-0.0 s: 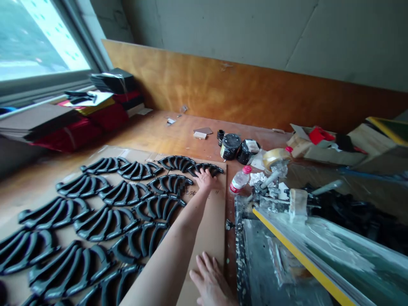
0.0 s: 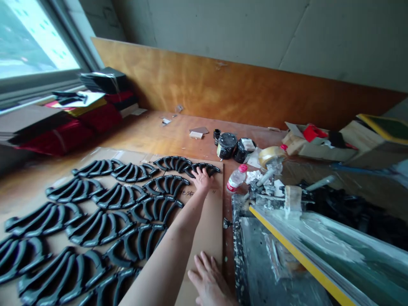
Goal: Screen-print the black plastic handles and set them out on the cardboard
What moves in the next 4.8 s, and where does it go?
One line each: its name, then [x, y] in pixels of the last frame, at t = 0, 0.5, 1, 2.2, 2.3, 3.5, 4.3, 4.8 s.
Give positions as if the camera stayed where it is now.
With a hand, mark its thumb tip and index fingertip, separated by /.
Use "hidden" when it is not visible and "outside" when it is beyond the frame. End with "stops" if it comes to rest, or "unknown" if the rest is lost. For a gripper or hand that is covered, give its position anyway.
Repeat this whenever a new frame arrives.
screen-printing frame with yellow edge: [328, 253] [328, 253] [328, 253] outside outside outside [388, 272] [388, 272]
small wooden squeegee: [293, 200] [293, 200] [293, 200] [293, 200] [293, 200] outside outside outside
black plastic handle: hidden hidden hidden hidden hidden hidden [316, 273] outside
left hand: [213, 177]/[205, 170] [214, 206]/[207, 195] [228, 270]/[219, 260] [324, 299]/[301, 277] [319, 301]/[296, 279] [278, 288]/[255, 261] [324, 293]/[303, 274] unknown
right hand: [195, 305]/[188, 274] [254, 289]/[247, 287] outside/[363, 287] unknown

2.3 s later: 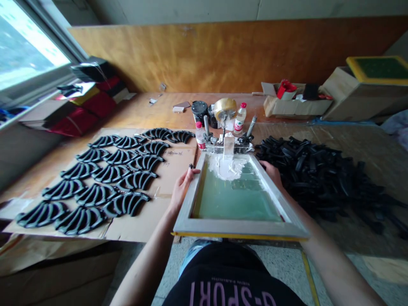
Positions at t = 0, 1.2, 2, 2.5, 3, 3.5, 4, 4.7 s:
screen-printing frame with yellow edge: [233, 196] [228, 198] [241, 158] [241, 158] [241, 158] [231, 199] [227, 197] [227, 201]
small wooden squeegee: [229, 146] [227, 185] [233, 145] [233, 145] [233, 145] [233, 145] [223, 183] [225, 154]
black plastic handle: hidden hidden [226, 177] [203, 189] [174, 205] stops
left hand: [193, 171]/[200, 173] [203, 187]/[199, 181] [208, 175]/[213, 176] unknown
right hand: [257, 163]/[256, 157] [230, 184]/[225, 185] [228, 186]/[228, 182] [269, 180]/[261, 177] [230, 183]/[227, 180] [256, 162]/[255, 156] [233, 180]/[230, 182] [233, 155]/[232, 143]

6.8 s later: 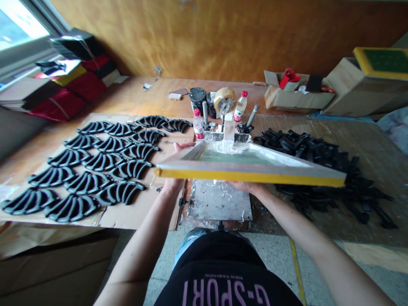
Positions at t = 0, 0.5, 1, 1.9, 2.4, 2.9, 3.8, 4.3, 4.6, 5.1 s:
screen-printing frame with yellow edge: [239, 162] [226, 186] [225, 186] [243, 150] [238, 148] [238, 148] [230, 188] [226, 185] [225, 186] [226, 188]
small wooden squeegee: [229, 131] [228, 144] [225, 168] [235, 131] [235, 131] [235, 131] [235, 131] [226, 162] [227, 170] [226, 149]
black plastic handle: hidden hidden hidden [228, 170] [158, 190] [157, 193] [153, 201] stops
left hand: [177, 145]/[195, 147] [198, 181]/[193, 172] [199, 181]/[196, 175] [188, 149]/[197, 147] [166, 195]/[169, 203] unknown
right hand: [227, 178]/[225, 172] [230, 150]/[228, 139] [229, 173]/[228, 174] [235, 171]/[234, 165] [271, 175]/[266, 176] [255, 170]/[252, 163] unknown

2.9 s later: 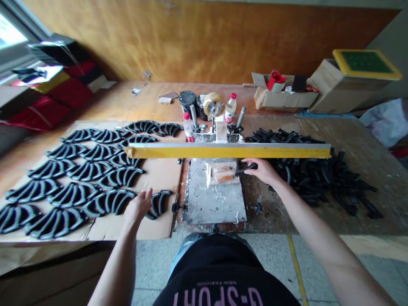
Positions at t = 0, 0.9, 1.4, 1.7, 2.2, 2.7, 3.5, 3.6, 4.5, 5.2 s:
screen-printing frame with yellow edge: [226, 150] [220, 191] [219, 187] [218, 188] [219, 191] [235, 149] [226, 149] [226, 149] [223, 184] [232, 158]
small wooden squeegee: [221, 131] [221, 131] [215, 165] [216, 173] [215, 152] [217, 134] stops
black plastic handle: [147, 201] [142, 209] stops
black plastic handle: [246, 168] hidden hidden hidden hidden [219, 173] [147, 207] [138, 211] [132, 215] [132, 215]
black plastic handle: hidden hidden hidden hidden hidden hidden hidden [265, 173] hidden [218, 174]

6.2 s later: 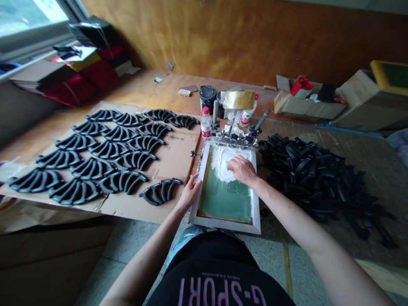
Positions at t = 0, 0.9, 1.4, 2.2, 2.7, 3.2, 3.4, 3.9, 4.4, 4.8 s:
screen-printing frame with yellow edge: [228, 187] [235, 187] [257, 149] [257, 149] [257, 149] [233, 188] [228, 186] [228, 185] [230, 188] [260, 149]
small wooden squeegee: [229, 166] [242, 133] [242, 133] [242, 133] [242, 133] [242, 133] [242, 133] [233, 170] [234, 146] [239, 126]
black plastic handle: hidden hidden [226, 170] [139, 203] stops
black plastic handle: hidden hidden hidden [273, 177] [227, 171] hidden hidden hidden hidden [232, 172]
left hand: [201, 181]/[200, 175] [194, 165]/[201, 166] [214, 170]/[218, 174] [147, 200]/[149, 213] [186, 143]/[193, 148] [196, 173]/[200, 171] [201, 182]/[197, 173] [201, 182]/[199, 176] [198, 176]/[199, 171] [192, 136]/[203, 140]
right hand: [234, 167]/[232, 169] [253, 141]/[253, 131] [228, 180]/[228, 177] [270, 180]/[272, 176] [228, 176]/[226, 168] unknown

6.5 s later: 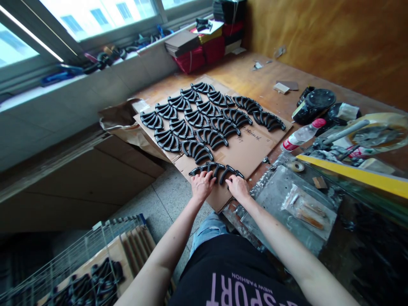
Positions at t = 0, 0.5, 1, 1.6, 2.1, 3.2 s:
black plastic handle: [235, 176] [241, 174] [244, 174] [241, 176] [242, 177] hidden
black plastic handle: [225, 174] [231, 171] [235, 173] [233, 174] [235, 174] hidden
black plastic handle: [217, 173] [224, 170] [226, 171] [227, 172] [228, 172] hidden
black plastic handle: [210, 171] [218, 169] [218, 168] [219, 168] [220, 169] hidden
left hand: [214, 178]/[212, 173] [222, 178]/[221, 175] [221, 179]/[220, 174] [222, 176]/[220, 168] [234, 183]/[229, 174] unknown
right hand: [227, 180]/[229, 180] [229, 177]/[234, 174] [234, 181]/[236, 179] stops

